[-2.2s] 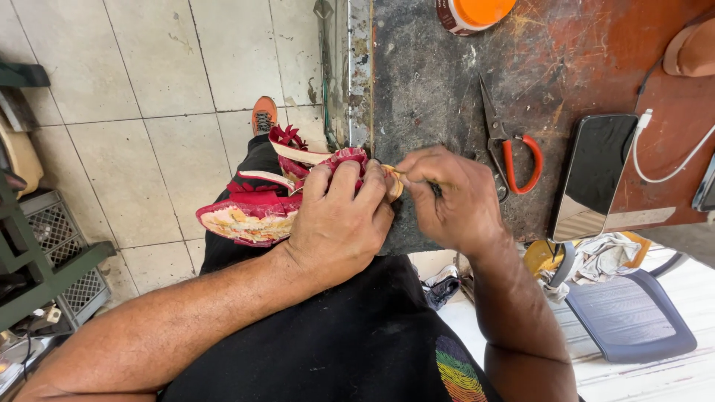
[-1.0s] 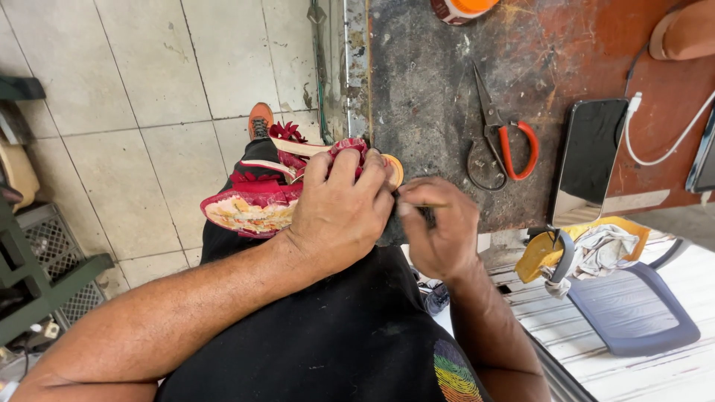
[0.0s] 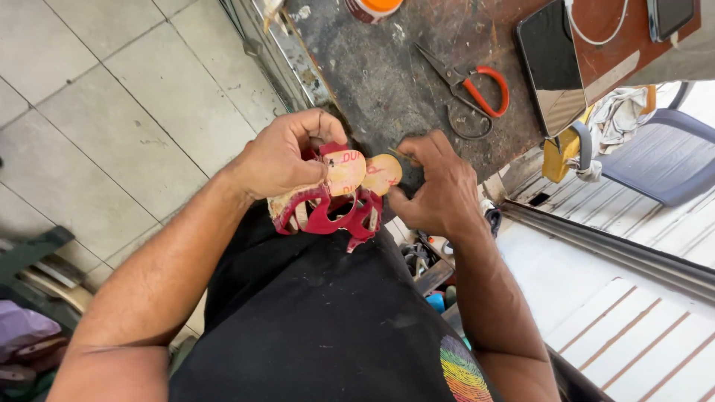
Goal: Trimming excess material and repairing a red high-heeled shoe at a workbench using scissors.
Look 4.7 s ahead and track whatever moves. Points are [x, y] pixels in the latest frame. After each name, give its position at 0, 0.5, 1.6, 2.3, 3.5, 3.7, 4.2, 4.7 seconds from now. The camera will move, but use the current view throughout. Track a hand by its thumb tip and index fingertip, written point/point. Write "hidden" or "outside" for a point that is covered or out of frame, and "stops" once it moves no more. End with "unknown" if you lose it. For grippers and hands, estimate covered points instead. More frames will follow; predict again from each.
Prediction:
red sandal with flower decoration: [366, 207] [325, 193] [290, 165] [247, 248] outside outside outside outside
red sandal with flower decoration: [322, 194] outside outside stops
orange-handled scissors: [460, 85] [460, 85] [460, 85] [476, 139] outside outside outside outside
thin wooden stick: [402, 154] hidden [399, 115] stops
right hand: [393, 190]/[398, 157] [380, 196]/[384, 204] [388, 120]/[415, 102] [464, 155]/[491, 103] outside outside outside outside/[156, 390]

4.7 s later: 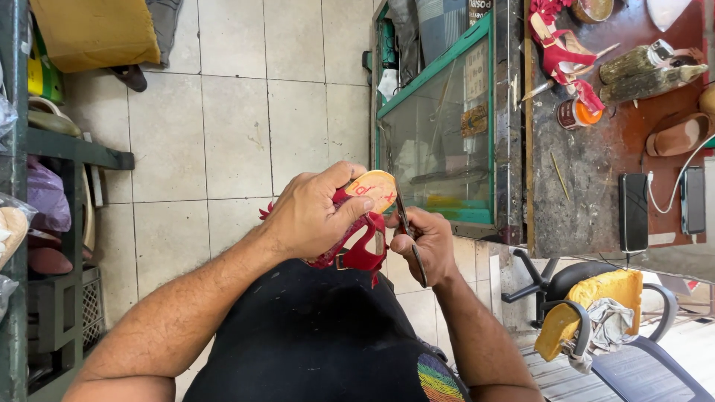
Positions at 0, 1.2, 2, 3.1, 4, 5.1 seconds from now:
red sandal with flower decoration: [357, 223] [327, 263] [322, 264] [267, 212] [319, 275] [307, 273]
orange-handled scissors: [407, 227] [412, 251] [412, 260] [408, 265] stops
left hand: [368, 197]/[365, 180] [368, 233]/[360, 218] [367, 241]/[359, 227] [366, 228]/[352, 239] [359, 252]/[378, 195] [356, 268]/[400, 182]
right hand: [390, 242]/[388, 228] [396, 269]/[399, 252] [401, 281]/[397, 263] [384, 285]/[409, 255] [391, 286]/[387, 267] [409, 296]/[400, 275]

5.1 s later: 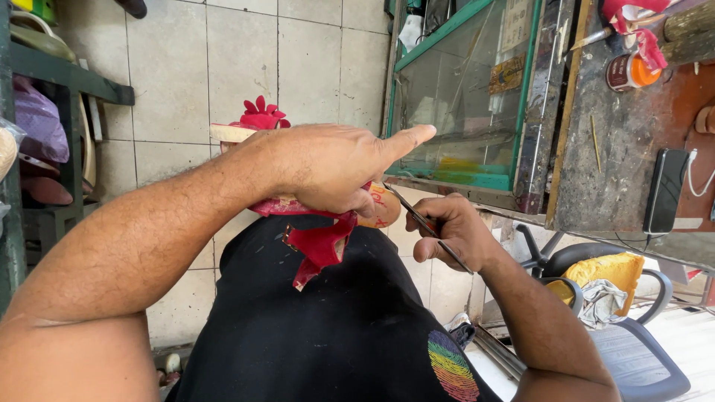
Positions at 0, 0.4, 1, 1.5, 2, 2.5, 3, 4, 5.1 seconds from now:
red sandal with flower decoration: [313, 218] [311, 212] [354, 175] [352, 153] [349, 169] [355, 176] [365, 175] [375, 197] [360, 221]
orange-handled scissors: [426, 226] [429, 224] [459, 170] [405, 163] [397, 167] [394, 175] [406, 174] [411, 191] [422, 206]
left hand: [367, 217]/[427, 125] [373, 215]/[432, 133] [377, 150]/[399, 109] [367, 121]/[366, 112] [368, 133]/[366, 132] [361, 146]/[359, 144] [382, 145]/[382, 139] [386, 167]/[383, 162] [382, 191]/[384, 183]
right hand: [421, 253]/[411, 233] [430, 265]/[416, 232] [429, 194]/[436, 160] [368, 188]/[395, 146] [360, 207]/[382, 154] [355, 212]/[383, 163] [370, 221]/[394, 169] [378, 239]/[396, 184] [393, 251]/[409, 203]

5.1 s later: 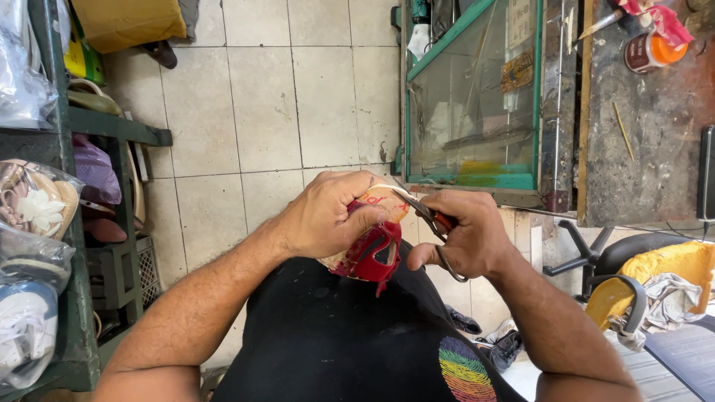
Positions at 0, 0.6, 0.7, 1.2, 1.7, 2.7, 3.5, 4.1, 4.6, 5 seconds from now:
red sandal with flower decoration: [369, 239] [366, 243] [367, 242] [362, 248] [352, 257] [340, 257] [332, 247] [352, 210] [361, 181] [398, 183]
orange-handled scissors: [430, 218] [439, 222] [441, 221] [445, 224] [443, 237] [442, 240] [449, 226] [484, 161] [409, 198] [470, 226]
left hand: [386, 209]/[389, 200] [390, 211]/[388, 210] [392, 213]/[389, 212] [395, 220]/[381, 216] [386, 237]/[398, 188] [379, 243]/[414, 172] [368, 252]/[415, 169] [378, 189]/[378, 133] [375, 138]/[372, 127] [426, 167]/[431, 135]
right hand: [405, 265]/[418, 215] [415, 258]/[430, 221] [417, 256]/[432, 221] [422, 255]/[435, 226] [424, 269]/[433, 241] [433, 288]/[423, 240] [438, 274]/[441, 230] [435, 221]/[435, 193] [357, 203]/[377, 184] [442, 218]/[445, 204]

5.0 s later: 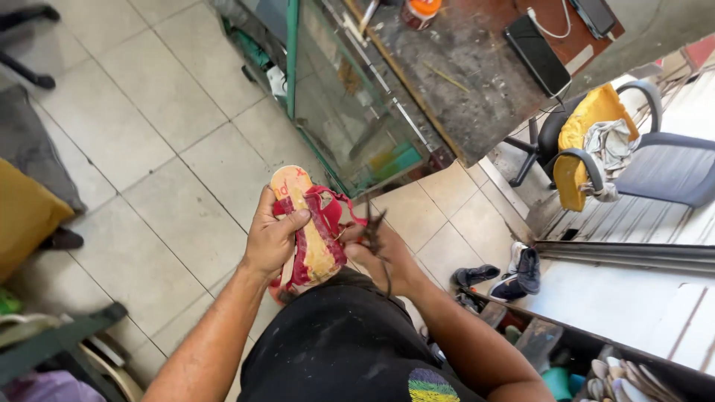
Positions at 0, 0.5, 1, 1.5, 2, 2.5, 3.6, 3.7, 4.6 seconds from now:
red sandal with flower decoration: [309, 232] [424, 70] [447, 66] stops
red sandal with flower decoration: outside outside outside outside outside [314, 165] [83, 355] [105, 337] [194, 244]
orange-handled scissors: [373, 237] [504, 164] [530, 159] [542, 140] [527, 79] [330, 86] [183, 283] [199, 267] [225, 172]
left hand: [311, 213]/[298, 186] [500, 64]/[521, 56] outside outside outside [309, 136]/[283, 121] [68, 343]/[48, 316] [100, 324]/[64, 293] [200, 241]/[190, 220]
right hand: [347, 247]/[343, 234] [479, 167]/[500, 155] [507, 157]/[526, 149] [515, 135]/[539, 127] [491, 97]/[508, 70] [315, 113]/[316, 82] [159, 310]/[165, 268] [173, 286]/[184, 244] [195, 211]/[210, 170]

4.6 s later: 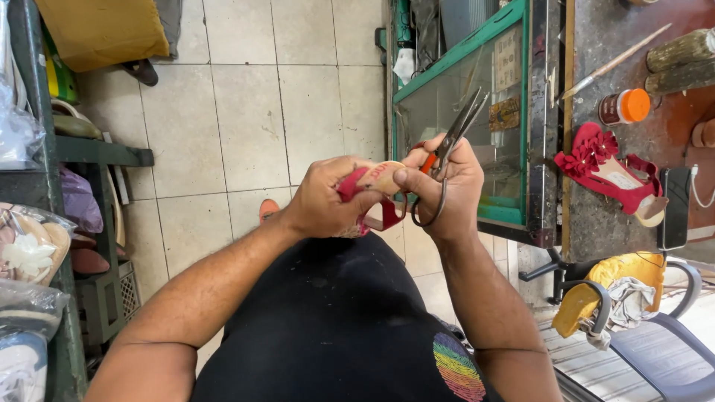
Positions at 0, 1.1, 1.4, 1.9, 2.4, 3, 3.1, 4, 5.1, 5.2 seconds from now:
red sandal with flower decoration: [371, 195] [376, 196] [376, 202] [381, 201] [380, 202] [375, 202] [374, 201] [354, 213] [332, 222] [328, 222]
orange-handled scissors: [440, 159] [417, 198] [411, 202] [412, 203] [410, 205] [409, 206] [408, 206] [416, 209] [417, 214] [416, 215]
left hand: [383, 198]/[379, 174] [386, 174]/[383, 130] [383, 175]/[386, 133] [386, 181]/[385, 139] [385, 181]/[382, 138] [380, 180]/[378, 138] [378, 180]/[376, 139] [376, 188]/[385, 142] [364, 205]/[382, 140] [364, 204]/[381, 136]
right hand: [391, 171]/[425, 147] [402, 202]/[382, 195] [401, 208]/[383, 205] [398, 209]/[385, 207] [398, 210]/[386, 207] [393, 214]/[391, 216] [393, 215]/[391, 216] [395, 224]/[398, 215] [401, 237]/[399, 219] [400, 238]/[399, 218]

